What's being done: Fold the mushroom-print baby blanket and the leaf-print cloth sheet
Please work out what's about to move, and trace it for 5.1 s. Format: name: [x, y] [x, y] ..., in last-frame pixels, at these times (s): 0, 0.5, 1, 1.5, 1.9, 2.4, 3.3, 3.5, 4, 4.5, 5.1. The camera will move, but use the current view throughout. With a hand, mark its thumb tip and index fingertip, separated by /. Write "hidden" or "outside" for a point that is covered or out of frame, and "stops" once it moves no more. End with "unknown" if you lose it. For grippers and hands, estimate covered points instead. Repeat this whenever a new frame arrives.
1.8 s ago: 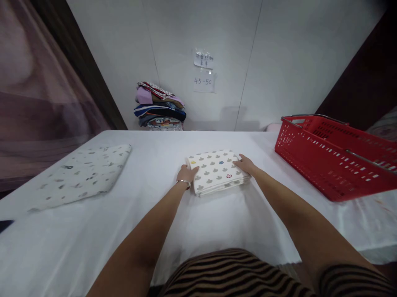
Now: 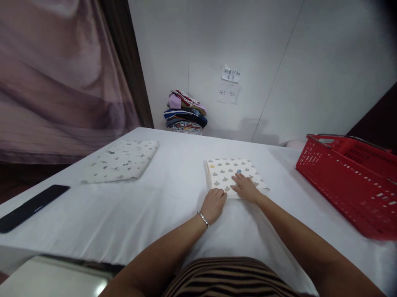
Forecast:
folded white patterned baby blanket: [234, 175] [233, 176] [235, 175] [230, 175] [231, 177] [241, 178] stops
left hand: [224, 199]/[227, 199] [215, 192]/[214, 193] [216, 180]/[217, 177] [220, 184]/[219, 177] [214, 174]/[207, 170] [217, 181]/[216, 176] [214, 168]/[217, 165] [213, 168]/[217, 167] [215, 170]/[219, 163] [213, 168]/[219, 166] [217, 174]/[220, 175]
right hand: [233, 185]/[232, 177] [228, 181]/[228, 172] [214, 185]/[212, 175] [247, 176]/[249, 170] [251, 175]/[256, 174] [252, 170]/[251, 166] [241, 201]/[231, 189] [241, 202]/[231, 190] [241, 202]/[232, 191] [242, 202]/[232, 191] [241, 206]/[232, 192]

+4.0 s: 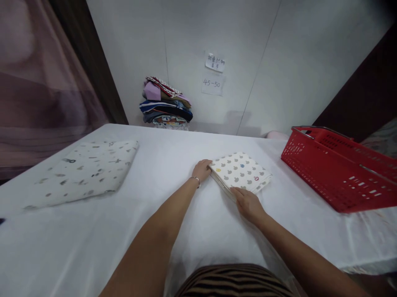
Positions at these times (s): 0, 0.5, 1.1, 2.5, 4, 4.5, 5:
left hand: [209, 169]/[212, 161] [207, 166]/[212, 164] [212, 174]/[215, 174] [217, 183]/[224, 183] [221, 174]/[221, 168] [250, 192]/[247, 188] [247, 188]/[244, 191]
right hand: [241, 200]/[229, 189] [241, 200]/[230, 190] [241, 204]/[230, 191] [242, 199]/[234, 189] [237, 202]/[229, 192] [273, 178]/[267, 175] [267, 176]/[261, 174]

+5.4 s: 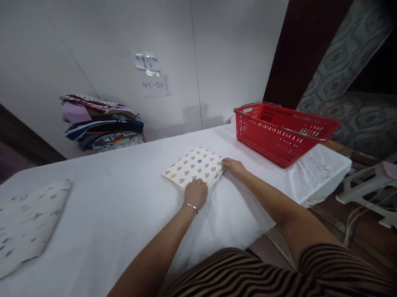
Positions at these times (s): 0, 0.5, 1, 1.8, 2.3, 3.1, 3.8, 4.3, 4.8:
left hand: [206, 188]/[205, 189] [206, 185]/[205, 186] [207, 185]/[205, 187] [198, 191]/[202, 190] [185, 192]/[186, 189] [190, 185]/[192, 186] [190, 184]/[191, 187] [191, 187]/[191, 189] [191, 189]/[193, 185]
right hand: [226, 166]/[220, 167] [225, 167]/[220, 167] [226, 167]/[219, 168] [220, 163]/[220, 163] [212, 180]/[210, 179] [208, 178]/[207, 182] [208, 182]/[207, 183] stops

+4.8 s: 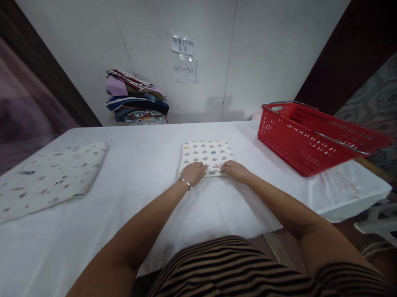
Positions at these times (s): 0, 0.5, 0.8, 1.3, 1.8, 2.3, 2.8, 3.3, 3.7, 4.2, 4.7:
left hand: [205, 173]/[207, 169] [203, 173]/[205, 174] [205, 173]/[205, 173] [206, 172]/[206, 172] [208, 175]/[207, 171] [210, 174]/[208, 171] [205, 174]/[208, 174] [204, 175]/[208, 174] [202, 174]/[207, 173] [199, 176]/[202, 170] [188, 171]/[198, 167]
right hand: [224, 170]/[220, 171] [224, 172]/[222, 172] [224, 173]/[221, 173] [223, 172]/[221, 173] [225, 172]/[222, 173] [225, 171]/[223, 173] [224, 175]/[222, 175] [225, 175]/[221, 174] [230, 174]/[224, 171] stops

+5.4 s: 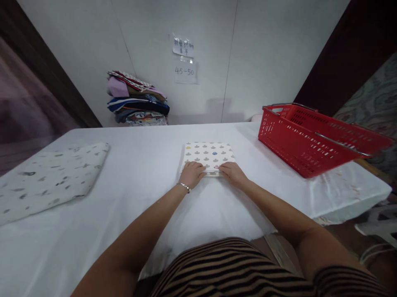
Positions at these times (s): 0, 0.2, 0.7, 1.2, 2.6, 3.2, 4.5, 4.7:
left hand: [205, 173]/[206, 170] [206, 173]/[207, 170] [205, 172]/[206, 174] [209, 176]/[210, 177] [188, 166]/[185, 162] [180, 157]/[176, 153] [178, 163]/[177, 163] [178, 164]/[178, 164]
right hand: [221, 171]/[216, 170] [219, 172]/[216, 169] [221, 174]/[217, 172] [221, 175]/[216, 174] [222, 149]/[229, 143] [221, 153]/[226, 153] [182, 162]/[182, 165] [181, 162]/[183, 163]

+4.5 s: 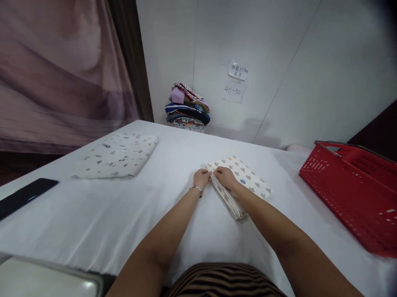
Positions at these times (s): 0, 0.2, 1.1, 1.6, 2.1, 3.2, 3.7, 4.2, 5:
left hand: [211, 172]/[210, 172] [210, 173]/[210, 173] [210, 172]/[212, 171] [209, 168]/[210, 173] [210, 167]/[202, 163] [222, 175]/[219, 166] [214, 173]/[205, 166] [220, 173]/[213, 166] [223, 195]/[219, 198]
right hand: [216, 173]/[214, 176] [215, 172]/[215, 174] [213, 175]/[211, 177] [214, 183]/[212, 183] [216, 194]/[213, 194] [240, 188]/[241, 178] unknown

